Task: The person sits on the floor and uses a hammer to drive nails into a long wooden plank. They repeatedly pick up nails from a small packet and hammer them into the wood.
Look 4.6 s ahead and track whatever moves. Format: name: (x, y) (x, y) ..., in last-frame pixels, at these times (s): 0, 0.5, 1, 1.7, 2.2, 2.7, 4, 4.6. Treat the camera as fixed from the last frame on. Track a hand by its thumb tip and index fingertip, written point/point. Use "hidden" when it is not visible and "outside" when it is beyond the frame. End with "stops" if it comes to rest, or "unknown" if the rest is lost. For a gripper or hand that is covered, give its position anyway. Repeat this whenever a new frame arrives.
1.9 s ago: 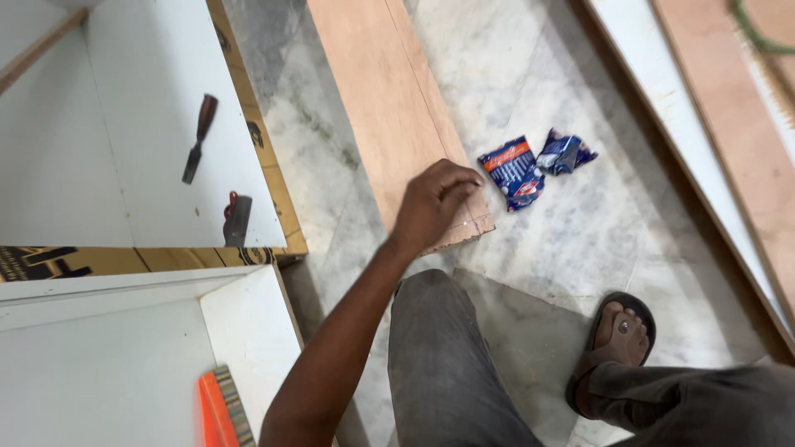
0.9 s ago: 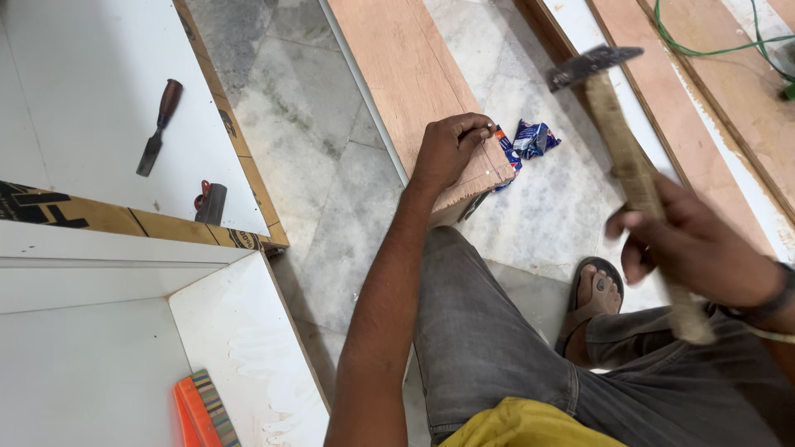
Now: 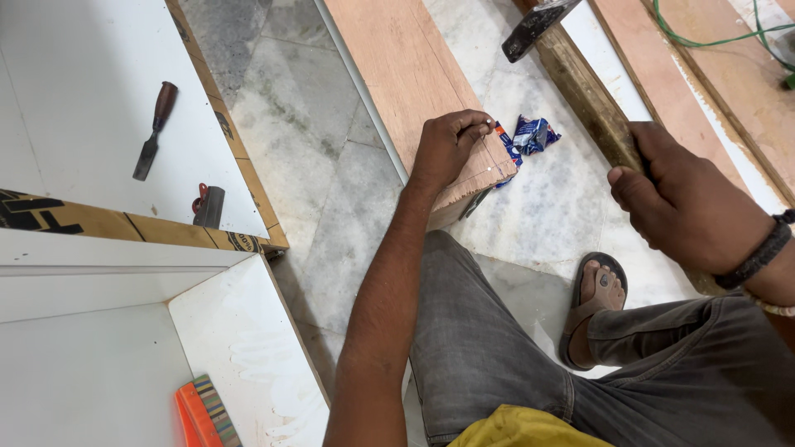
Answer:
hammer with wooden handle: (602, 118) (603, 110) (624, 93) (610, 102) (649, 162) (612, 198) (588, 152) (575, 155)
small metal nail: (491, 125) (492, 122) (492, 121) (498, 118) (508, 110) (501, 110) stops
left hand: (486, 124)/(489, 118) (487, 123)/(491, 118) (486, 124)/(490, 118) (493, 123)/(496, 118) (498, 117)/(504, 109) (474, 131)/(471, 107) (407, 146)/(420, 140) (447, 125)/(430, 136)
right hand: (615, 181)/(625, 168) (607, 168)/(619, 134) (612, 174)/(629, 145) (607, 178)/(621, 148) (657, 179)/(624, 173) (623, 231)/(599, 210) (603, 203)/(597, 179) (589, 192)/(586, 197)

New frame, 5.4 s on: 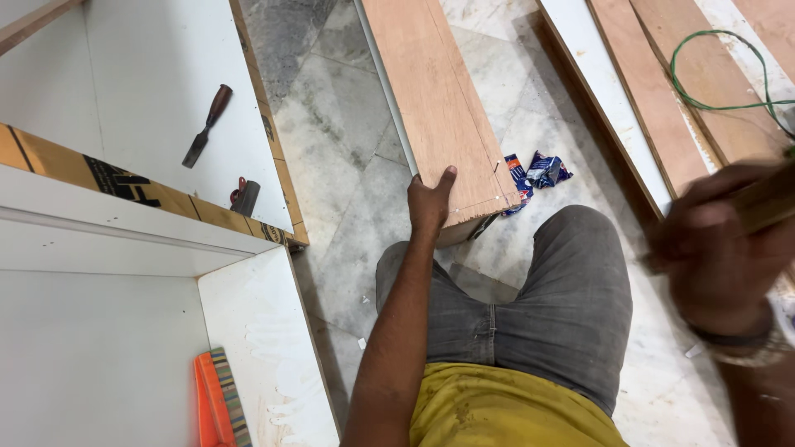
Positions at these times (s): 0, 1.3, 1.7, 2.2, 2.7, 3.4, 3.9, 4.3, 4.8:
hammer with wooden handle: (764, 201) (600, 154) (597, 137) (582, 153) (708, 97) (578, 222) (584, 205) (575, 222) (601, 230)
left hand: (453, 168)/(439, 174) (454, 168)/(440, 176) (453, 171)/(440, 178) (452, 172)/(440, 179) (453, 177)/(441, 185) (456, 180)/(443, 184) (456, 181)/(442, 186) (460, 181)/(445, 185) (446, 194)/(451, 194)
right hand: (672, 210)/(668, 197) (590, 183)/(588, 182) (619, 183)/(598, 177) (601, 198)/(590, 192) (646, 184)/(646, 174) (593, 264)/(594, 256) (610, 248)/(616, 225) (578, 255)/(585, 242) (593, 277)/(596, 271)

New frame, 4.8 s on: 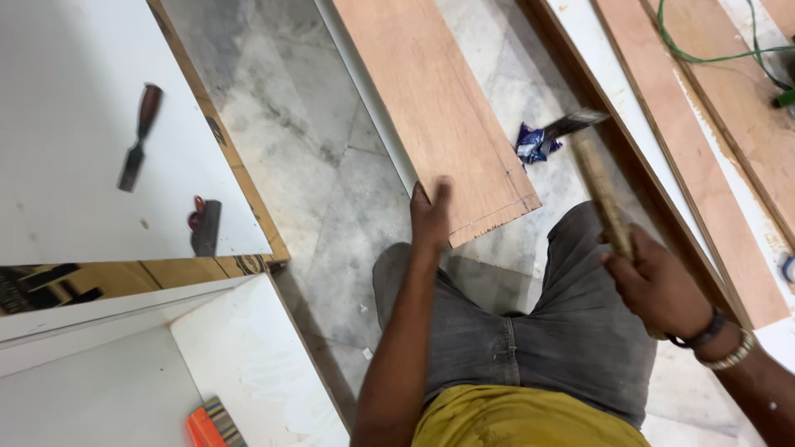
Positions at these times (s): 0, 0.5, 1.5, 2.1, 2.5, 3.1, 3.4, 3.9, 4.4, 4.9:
hammer with wooden handle: (605, 205) (620, 212) (550, 218) outside outside (555, 214) outside (471, 240) (429, 207) (433, 210)
left hand: (433, 181)/(437, 178) (471, 179)/(495, 175) (437, 176)/(449, 170) (424, 172)/(437, 166) (422, 170)/(435, 164) (424, 168)/(440, 161) (419, 168)/(436, 163) (453, 239)/(448, 198) (457, 160)/(449, 156) (456, 157)/(455, 163)
right hand: (602, 256)/(603, 247) (621, 270)/(616, 262) (575, 263)/(579, 251) (708, 220)/(697, 209) (708, 202)/(692, 195) (564, 249)/(565, 234) (744, 157)/(718, 161) (495, 308)/(492, 267) (490, 223)/(481, 180) (491, 226)/(482, 185)

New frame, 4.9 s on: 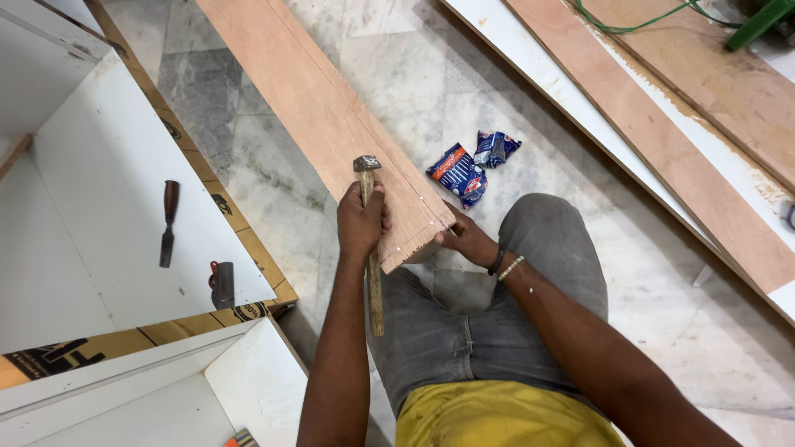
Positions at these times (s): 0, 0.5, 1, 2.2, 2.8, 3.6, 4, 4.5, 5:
hammer with wooden handle: (371, 236) (393, 184) (355, 183) (347, 209) (345, 216) (477, 186) (558, 170) (498, 143) (491, 160)
small metal nail: hidden hidden hidden (512, 181) (424, 197) hidden hidden (341, 118) (350, 125)
left hand: (380, 187)/(383, 191) (407, 173)/(396, 167) (398, 164)/(394, 151) (393, 181)/(382, 169) (342, 200)/(338, 194) (442, 203)/(439, 214) (446, 165)/(450, 158) (345, 124)/(341, 115) (348, 127)/(348, 125)
right hand: (438, 237)/(434, 200) (527, 188)/(527, 183) (519, 188)/(517, 178) (520, 174)/(515, 178) (435, 199)/(429, 196) (496, 179)/(503, 191) (546, 149)/(535, 157) (505, 163)/(499, 173) (497, 183)/(490, 184)

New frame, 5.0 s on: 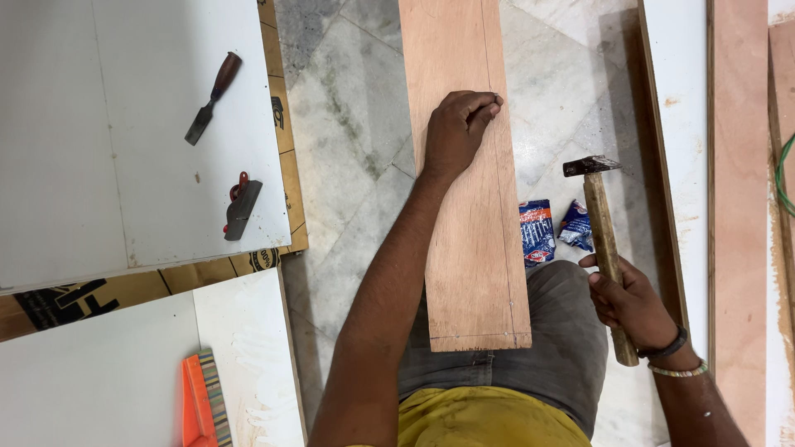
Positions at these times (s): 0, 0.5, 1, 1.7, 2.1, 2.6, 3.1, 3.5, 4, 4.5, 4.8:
hammer with wooden handle: (605, 248) (616, 243) (652, 113) (605, 162) (608, 148) (697, 81) (606, 140) (585, 181) (585, 162) outside (724, 64)
small metal nail: (498, 103) (502, 105) (507, 107) (510, 113) (511, 114) (508, 115) (510, 119) (508, 117) (512, 110) stops
left hand: (495, 105)/(495, 101) (500, 109)/(501, 104) (500, 112)/(503, 107) (504, 113)/(506, 108) (504, 117)/(507, 112) (505, 118)/(507, 114) (506, 122)/(508, 116) (505, 121)/(507, 114) (510, 128)/(486, 82) (519, 146)/(460, 98) (521, 144)/(459, 96)
right hand: (592, 277)/(581, 266) (611, 276)/(595, 255) (651, 190)/(649, 151) (610, 191)/(624, 163) (619, 191)/(637, 182) (682, 148)/(683, 133) (613, 183)/(642, 139) (596, 190)/(627, 162) (587, 206)/(585, 193) (627, 151)/(640, 117) (695, 127)/(689, 108)

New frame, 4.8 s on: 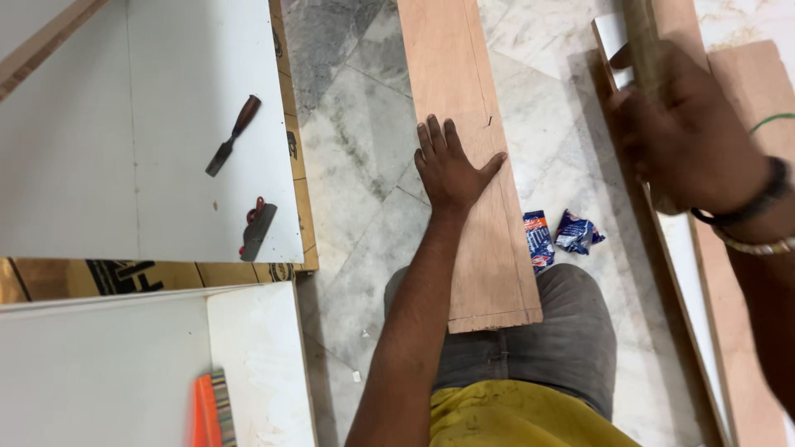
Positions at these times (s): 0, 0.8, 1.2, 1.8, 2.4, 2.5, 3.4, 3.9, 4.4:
hammer with wooden handle: (646, 62) (562, 174) (564, 174) (619, 122) (581, 158) (558, 177) (588, 124) (541, 122) (460, 180)
left hand: (503, 154)/(444, 120) (475, 146)/(422, 114) (459, 175)/(464, 162) (489, 183)/(514, 178) (480, 186)/(512, 185) (476, 185)/(509, 184) (440, 130)/(431, 110) (441, 141)/(448, 119) (475, 153)/(480, 157)
right hand: (635, 110)/(629, 99) (565, 195)/(573, 200) (569, 190)/(575, 195) (608, 175)/(609, 174) (575, 190)/(579, 191) (570, 208)/(577, 209) (588, 161)/(588, 170) (543, 196)/(552, 185) (535, 154)/(486, 140)

